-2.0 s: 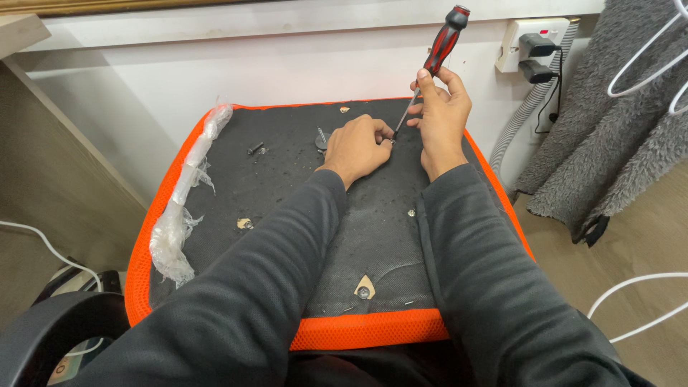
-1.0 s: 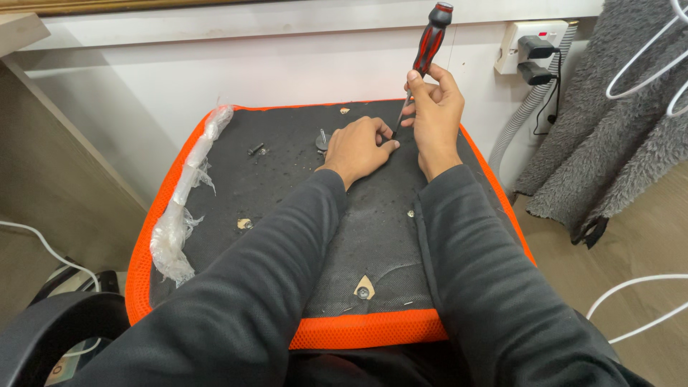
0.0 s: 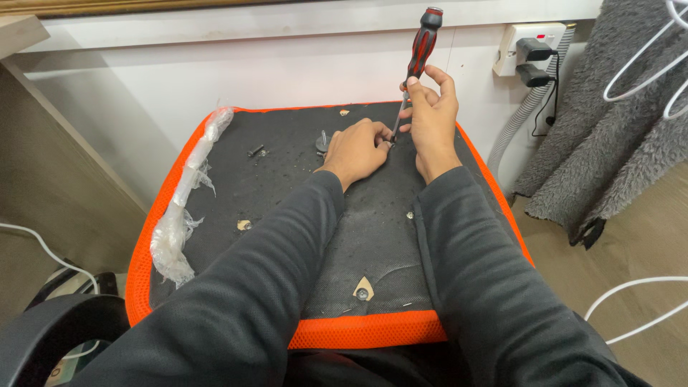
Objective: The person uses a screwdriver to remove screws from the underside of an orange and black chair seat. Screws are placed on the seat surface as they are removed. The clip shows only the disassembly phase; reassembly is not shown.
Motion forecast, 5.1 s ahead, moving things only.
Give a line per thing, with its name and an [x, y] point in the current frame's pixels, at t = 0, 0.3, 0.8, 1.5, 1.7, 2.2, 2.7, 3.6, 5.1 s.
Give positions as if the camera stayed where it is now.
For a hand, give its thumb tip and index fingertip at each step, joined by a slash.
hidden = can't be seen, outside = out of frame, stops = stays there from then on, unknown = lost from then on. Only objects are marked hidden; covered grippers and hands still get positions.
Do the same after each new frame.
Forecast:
red and black screwdriver: [415, 67] [414, 66] [419, 69] [426, 72] [417, 71] [409, 70] [414, 69] [438, 77] [391, 109]
right hand: [410, 80]/[423, 69] [400, 81]/[416, 79] [408, 80]/[423, 70] [406, 80]/[420, 82] [402, 80]/[410, 80] [394, 85]/[411, 81] [402, 82]/[412, 76] [422, 83]/[435, 78] [403, 99]/[410, 96]

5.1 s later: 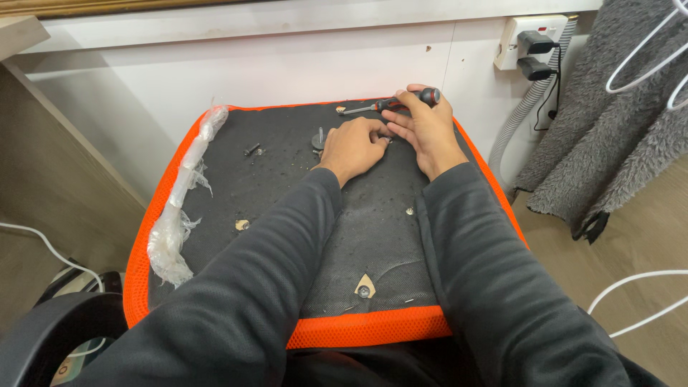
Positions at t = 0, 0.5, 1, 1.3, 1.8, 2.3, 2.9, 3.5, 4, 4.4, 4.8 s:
right hand: [401, 93]/[409, 90] [394, 91]/[401, 89] [404, 86]/[411, 84] [395, 89]/[399, 88] [395, 89]/[402, 86] [401, 87]/[406, 88] [405, 107]/[417, 97] [395, 116]/[398, 101] [404, 114]/[411, 104] [399, 124]/[406, 107] [402, 131]/[413, 111]

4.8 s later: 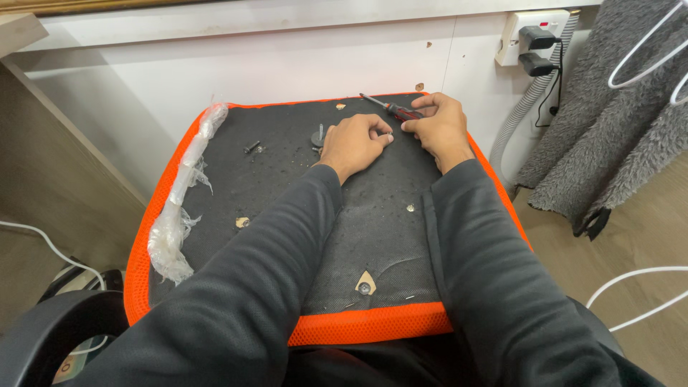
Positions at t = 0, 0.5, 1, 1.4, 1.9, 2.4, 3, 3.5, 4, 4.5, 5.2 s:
red and black screwdriver: [399, 112] [389, 118] [391, 115] [378, 117] [369, 115] stops
right hand: [404, 129]/[415, 108] [405, 132]/[409, 112] [430, 117]/[428, 105] [413, 115]/[410, 107] [403, 124]/[405, 122] [407, 121]/[404, 117] [402, 120]/[401, 116] [391, 129]/[396, 121] [387, 128]/[395, 122] [385, 126]/[395, 120] [402, 120]/[400, 114]

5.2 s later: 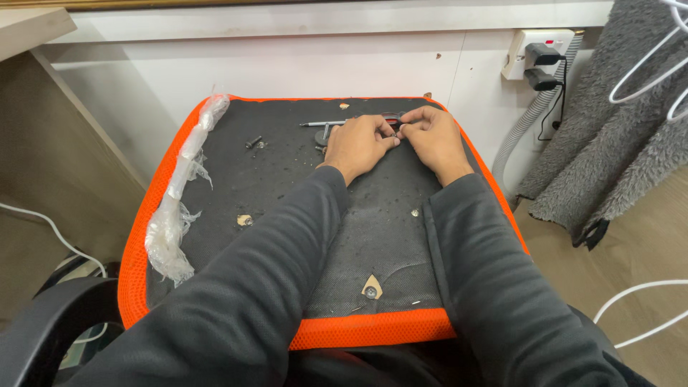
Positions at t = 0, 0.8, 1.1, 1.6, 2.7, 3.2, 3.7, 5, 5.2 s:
red and black screwdriver: [373, 118] [373, 118] [373, 118] [373, 118] [376, 116] [351, 120] [342, 117] [346, 124] [345, 125]
left hand: [396, 142]/[390, 139] [399, 140]/[393, 135] [399, 138]/[396, 131] [396, 140]/[395, 132] [382, 130]/[370, 106] [388, 116]/[342, 100] [361, 127]/[346, 109] [353, 143]/[349, 114] [352, 143]/[350, 114]
right hand: [407, 127]/[405, 121] [409, 124]/[409, 119] [408, 124]/[408, 120] [405, 127]/[407, 123] [392, 133]/[400, 133] [394, 135]/[402, 130] [395, 136]/[399, 134] [395, 128]/[404, 120] [396, 131]/[403, 125]

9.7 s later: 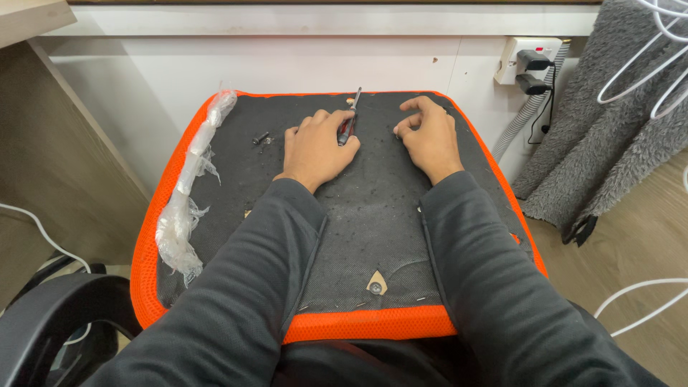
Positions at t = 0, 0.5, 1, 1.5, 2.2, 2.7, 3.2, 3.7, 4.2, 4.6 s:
red and black screwdriver: [348, 123] [349, 122] [348, 123] [348, 121] [352, 117] [358, 108] [357, 111] [354, 117] [354, 107] [353, 104]
left hand: [352, 142]/[349, 115] [353, 142]/[348, 115] [351, 141]/[348, 115] [351, 142]/[348, 114] [355, 136]/[352, 112] [360, 124]/[357, 104] [361, 127]/[357, 104] [358, 131]/[354, 110] [359, 125]/[359, 114] [356, 118]/[345, 120]
right hand: [401, 125]/[405, 107] [396, 133]/[404, 120] [395, 132]/[407, 126] [395, 131]/[404, 129] [396, 130]/[401, 127] [393, 130]/[402, 129] [388, 132]/[400, 133] [385, 131]/[387, 124] [353, 116]/[362, 114] [353, 111]/[360, 115]

